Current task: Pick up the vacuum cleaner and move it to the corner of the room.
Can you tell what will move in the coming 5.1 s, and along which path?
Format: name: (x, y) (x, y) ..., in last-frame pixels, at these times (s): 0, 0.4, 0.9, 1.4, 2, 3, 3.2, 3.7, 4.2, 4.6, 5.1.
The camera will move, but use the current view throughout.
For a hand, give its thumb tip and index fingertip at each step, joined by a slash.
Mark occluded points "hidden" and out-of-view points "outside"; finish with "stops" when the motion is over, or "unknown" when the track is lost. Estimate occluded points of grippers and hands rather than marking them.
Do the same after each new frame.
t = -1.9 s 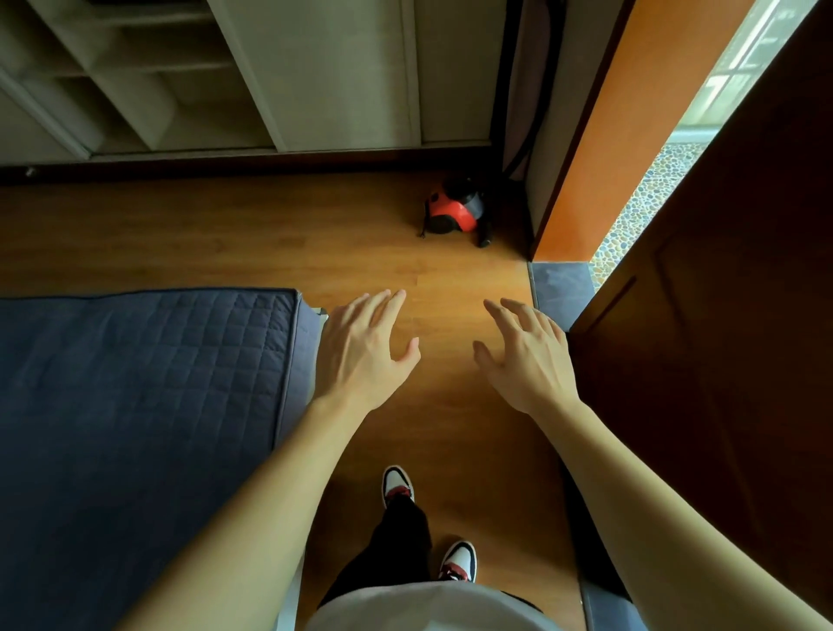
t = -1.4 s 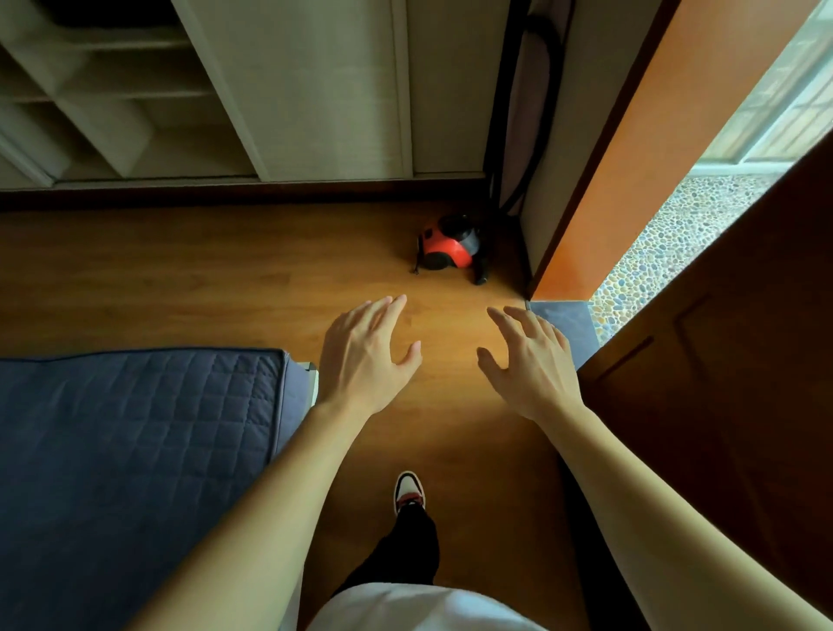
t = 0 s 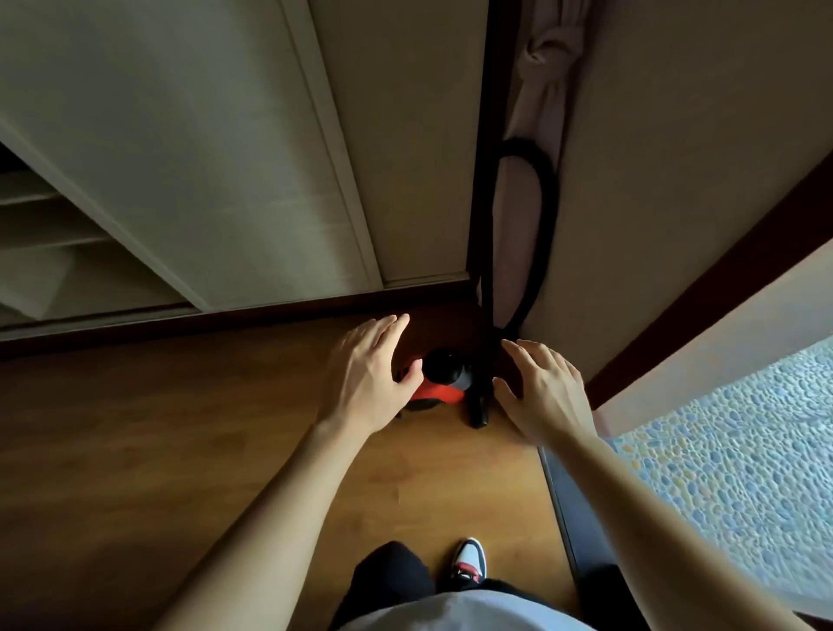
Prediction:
red and black vacuum cleaner body: (439, 381) (439, 381) (439, 381) (439, 381) (439, 381) (438, 383) (436, 384) (436, 385) (437, 379) (429, 362) (382, 320)
black vacuum wand with hose and floor nozzle: (487, 267) (487, 267) (487, 267) (487, 267) (487, 267) (490, 307) (490, 311) (482, 313) (481, 310) (472, 283) (414, 182)
left hand: (415, 360)/(401, 321) (414, 273)/(403, 247) (420, 205)/(417, 183) (448, 238)/(445, 219) (442, 317)/(437, 305) (452, 362)/(448, 362) (453, 361)/(446, 362) (455, 361)/(445, 364) (451, 358)/(436, 360) (442, 334)/(434, 340) (394, 263)/(391, 270)
right hand: (498, 383)/(508, 347) (485, 306)/(497, 279) (484, 241)/(499, 219) (494, 254)/(507, 237) (480, 311)/(490, 299) (479, 323)/(489, 311) (476, 321)/(482, 313) (469, 321)/(474, 324) (468, 320)/(475, 327) (460, 295)/(464, 300) (408, 217)/(416, 219)

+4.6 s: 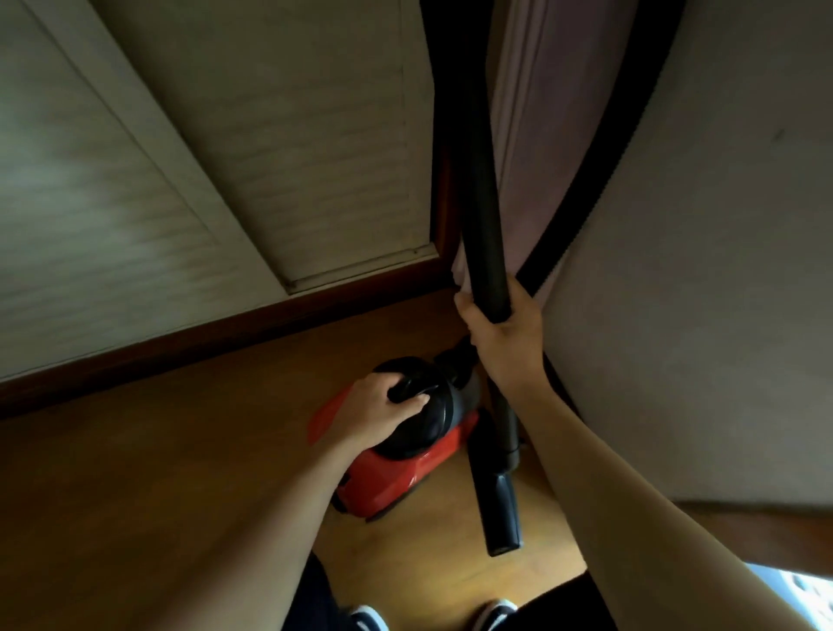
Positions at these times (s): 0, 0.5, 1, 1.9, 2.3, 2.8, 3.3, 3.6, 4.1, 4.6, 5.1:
black vacuum wand with hose and floor nozzle: (485, 260) outside hidden hidden hidden hidden hidden hidden hidden hidden hidden
left hand: (425, 396)/(406, 411) outside unknown

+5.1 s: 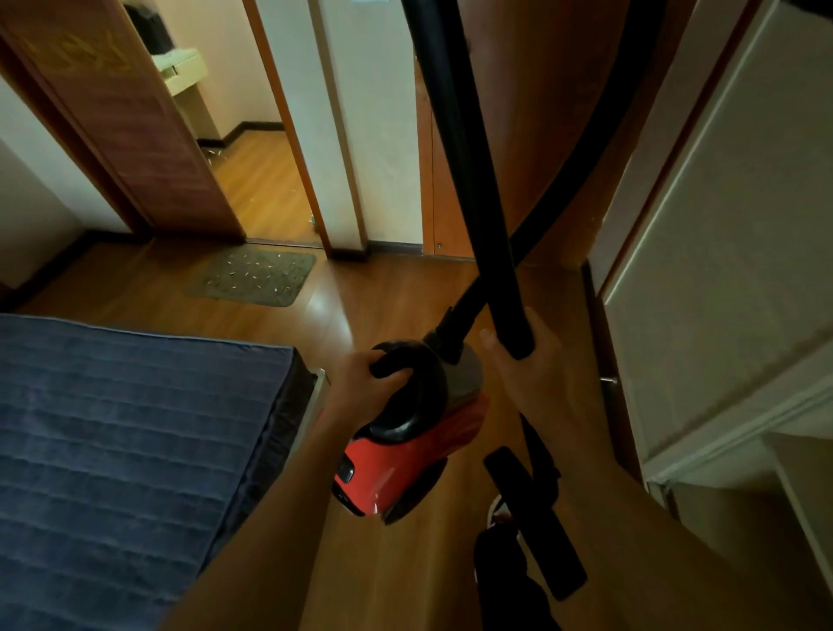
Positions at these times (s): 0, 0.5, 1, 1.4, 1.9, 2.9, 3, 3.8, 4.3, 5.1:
red and black vacuum cleaner body: (406, 432) (446, 277) (412, 236) (353, 181) (310, 165) (227, 136) (215, 138) (69, 155) (1, 157) outside
black vacuum wand with hose and floor nozzle: (502, 293) (504, 177) (448, 132) (374, 100) (310, 85) (202, 78) (189, 82) (37, 94) outside outside
black power cord with plug: (365, 526) (417, 350) (366, 266) (340, 223) hidden hidden hidden hidden (31, 190) outside
left hand: (408, 370)/(400, 382) (435, 243)/(435, 241) (397, 203)/(394, 207) (351, 162)/(349, 159) (298, 146)/(297, 149) (203, 125)/(204, 131) (192, 127)/(190, 132) (52, 143)/(52, 148) outside outside
right hand: (484, 333)/(497, 336) (495, 209)/(499, 203) (445, 154)/(457, 162) (373, 120)/(379, 121) (313, 107)/(319, 104) (217, 96)/(222, 89) (205, 101)/(212, 93) (56, 113)/(59, 104) outside outside

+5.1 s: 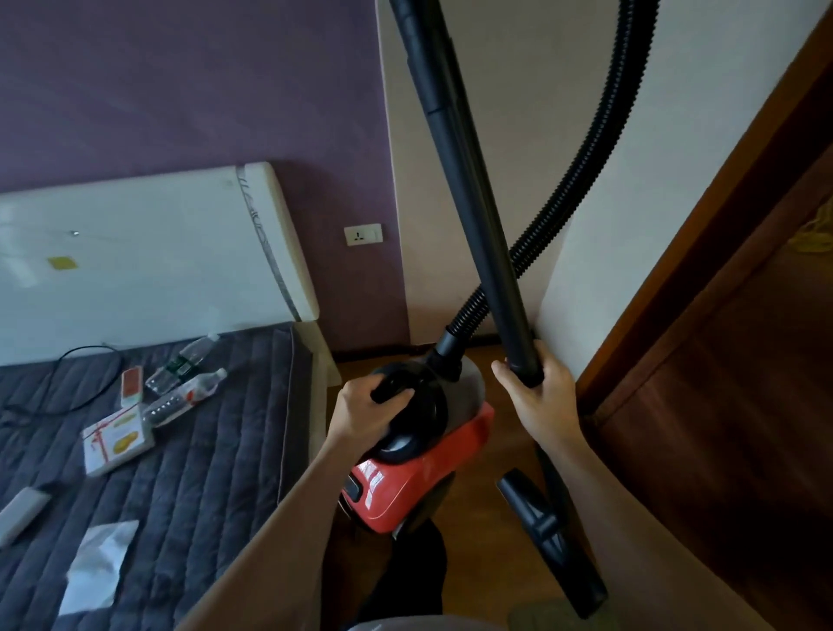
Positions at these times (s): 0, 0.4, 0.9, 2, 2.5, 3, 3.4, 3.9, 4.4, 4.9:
red and black vacuum cleaner body: (414, 445) (398, 335) (394, 298) (429, 353) (444, 373) (449, 379) (453, 383) stops
black vacuum wand with hose and floor nozzle: (509, 312) (484, 233) (480, 206) (514, 272) (518, 297) (523, 304) (532, 306) (532, 312) stops
black power cord with plug: (372, 533) (377, 429) hidden hidden hidden (413, 422) stops
left hand: (406, 395)/(400, 399) (398, 281)/(392, 278) (394, 244)/(388, 247) (442, 319)/(442, 316) (456, 348)/(453, 348) (464, 354)/(461, 356) (471, 358)/(469, 359) (471, 358)/(472, 352) stops
right hand: (494, 365)/(504, 364) (465, 256)/(472, 255) (460, 223)/(468, 221) (497, 284)/(502, 283) (500, 309)/(505, 309) (505, 315)/(508, 315) (512, 314)/(516, 315) (512, 319)/(516, 319) stops

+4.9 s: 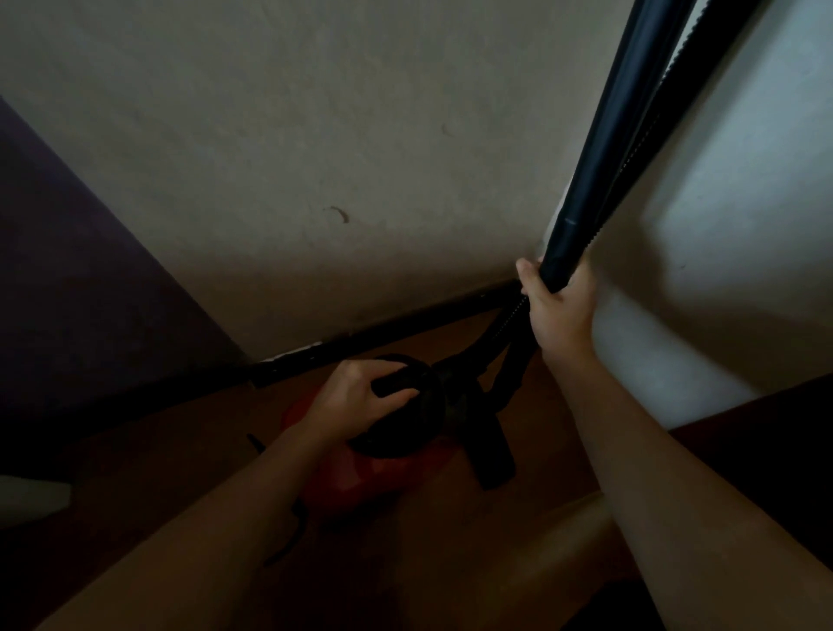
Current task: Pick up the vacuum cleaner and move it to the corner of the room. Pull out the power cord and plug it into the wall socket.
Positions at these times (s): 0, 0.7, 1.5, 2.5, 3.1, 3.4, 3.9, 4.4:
black power cord with plug: (292, 544) (292, 544) (292, 544) (292, 544) (268, 553) (268, 514) (241, 517) (172, 499)
left hand: (410, 391)/(413, 367) (386, 402)/(376, 369) (245, 488)/(234, 444) (264, 491)/(265, 453) (278, 522)/(269, 508) (271, 481)/(262, 443) (269, 488)/(282, 463) (268, 503)/(271, 489)
right hand: (520, 262)/(540, 256) (533, 261)/(570, 239) (320, 449)/(315, 399) (308, 441)/(292, 399) (307, 454)/(309, 418) (308, 454)/(311, 421) (302, 456)/(307, 419) (299, 455)/(301, 424)

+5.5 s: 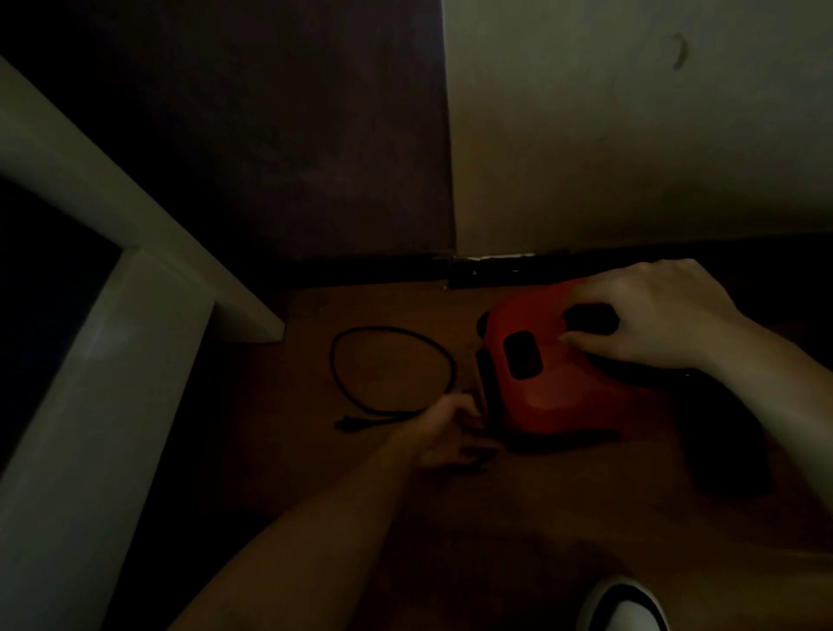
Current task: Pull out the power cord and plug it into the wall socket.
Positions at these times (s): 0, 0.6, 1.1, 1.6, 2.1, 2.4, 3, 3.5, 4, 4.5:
black power cord with plug: (384, 406) (367, 397) (365, 393) (357, 403) (372, 414) (373, 419) (384, 416) (382, 418) (379, 416) (392, 417)
left hand: (484, 423)/(500, 413) (482, 386)/(481, 342) (496, 362)/(464, 345) (483, 389)/(473, 372) (493, 405)/(482, 422) (473, 426)/(469, 440) (481, 390)/(484, 363) (501, 416)/(490, 405) (465, 408)/(463, 417) (481, 390)/(472, 316)

